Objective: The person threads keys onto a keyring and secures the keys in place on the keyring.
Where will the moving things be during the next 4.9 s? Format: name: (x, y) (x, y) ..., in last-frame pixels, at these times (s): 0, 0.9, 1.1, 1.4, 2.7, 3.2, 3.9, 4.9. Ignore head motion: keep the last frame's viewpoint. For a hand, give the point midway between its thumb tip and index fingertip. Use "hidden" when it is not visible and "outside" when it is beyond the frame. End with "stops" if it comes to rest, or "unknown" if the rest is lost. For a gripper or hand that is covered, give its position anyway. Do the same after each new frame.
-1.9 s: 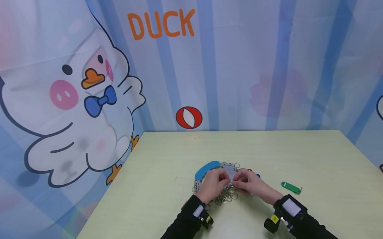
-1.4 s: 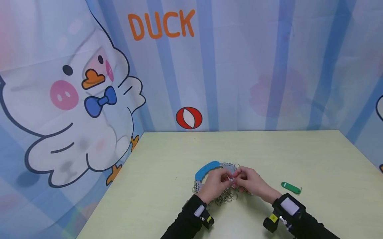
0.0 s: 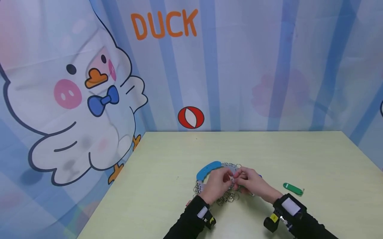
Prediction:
green key tag: hidden (243, 179) (246, 176) (250, 176) (250, 177) stops
right hand: (231, 174) (232, 174) (234, 173) (237, 172) stops

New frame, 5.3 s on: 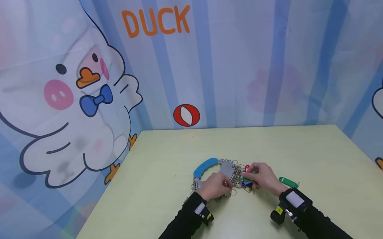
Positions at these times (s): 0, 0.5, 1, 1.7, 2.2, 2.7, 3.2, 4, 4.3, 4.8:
green key tag: (288, 183) (288, 183) (288, 183) (276, 177) (259, 185) hidden hidden hidden hidden hidden
left hand: (228, 184) (228, 186) (228, 183) (228, 179) (228, 177) (225, 172) stops
right hand: (240, 170) (249, 166) (275, 169) (277, 176) (247, 168) (228, 177) (227, 177) (227, 176) (226, 175) (231, 170)

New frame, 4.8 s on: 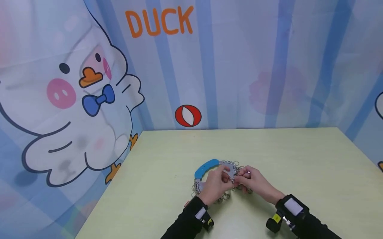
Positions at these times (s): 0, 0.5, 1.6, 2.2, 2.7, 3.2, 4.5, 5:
green key tag: hidden hidden hidden (228, 192) (231, 189) (241, 189) stops
right hand: (232, 172) (229, 174) (227, 176) (227, 177) (226, 174) (225, 174) (226, 179) (228, 175)

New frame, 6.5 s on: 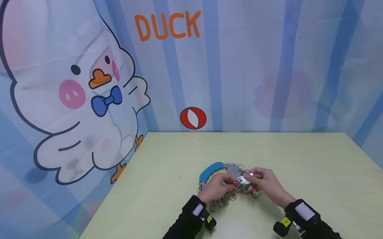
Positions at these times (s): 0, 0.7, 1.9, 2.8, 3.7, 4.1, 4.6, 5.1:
metal key ring plate with blue handle: (221, 181) (221, 181) (221, 181) (222, 181) (226, 168) (227, 154) (225, 138) (224, 137)
green key tag: hidden hidden hidden (252, 185) (249, 184) (237, 182) (231, 174) (227, 170)
green key tag: (247, 179) (250, 181) (251, 181) (251, 200) (242, 202) (226, 183) (227, 171) (224, 169)
left hand: (233, 180) (233, 178) (232, 177) (209, 167) (219, 150) (221, 136) (216, 121) (216, 121)
right hand: (241, 171) (244, 171) (244, 169) (250, 180) (251, 164) (243, 154) (235, 153) (241, 142)

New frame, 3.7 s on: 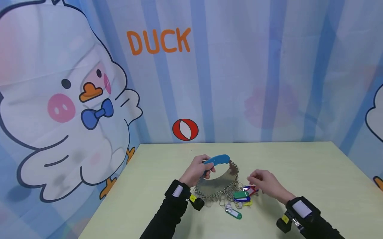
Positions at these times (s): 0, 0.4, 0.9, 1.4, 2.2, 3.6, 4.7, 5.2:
metal key ring plate with blue handle: (217, 179) (218, 164) (216, 148) stops
green key tag: (241, 195) (228, 193) (222, 185) (218, 181) (214, 183) (215, 181) (214, 181) (215, 184)
green key tag: (234, 213) (217, 194) (218, 182) (215, 180) (211, 182) (212, 180) (210, 181) (212, 183)
left hand: (211, 161) (213, 147) (206, 132) stops
right hand: (243, 174) (235, 163) (226, 163) (232, 152) (222, 167) (228, 162) (224, 169) (218, 170)

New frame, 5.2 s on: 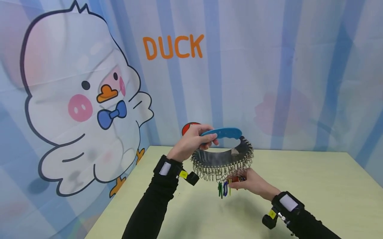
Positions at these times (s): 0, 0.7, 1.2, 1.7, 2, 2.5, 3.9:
metal key ring plate with blue handle: (223, 153) (223, 155) (221, 155) (224, 155) (223, 155) (226, 155) (232, 180)
green key tag: (221, 191) (224, 191) (221, 188) (224, 189) (229, 188) (232, 190) (233, 212)
green key tag: (219, 189) (221, 189) (217, 188) (219, 192) (220, 187) (225, 191) (228, 212)
left hand: (214, 137) (215, 138) (212, 137) (216, 136) (215, 137) (217, 136) (225, 159)
right hand: (225, 177) (224, 178) (227, 177) (222, 178) (224, 178) (222, 176) (251, 175)

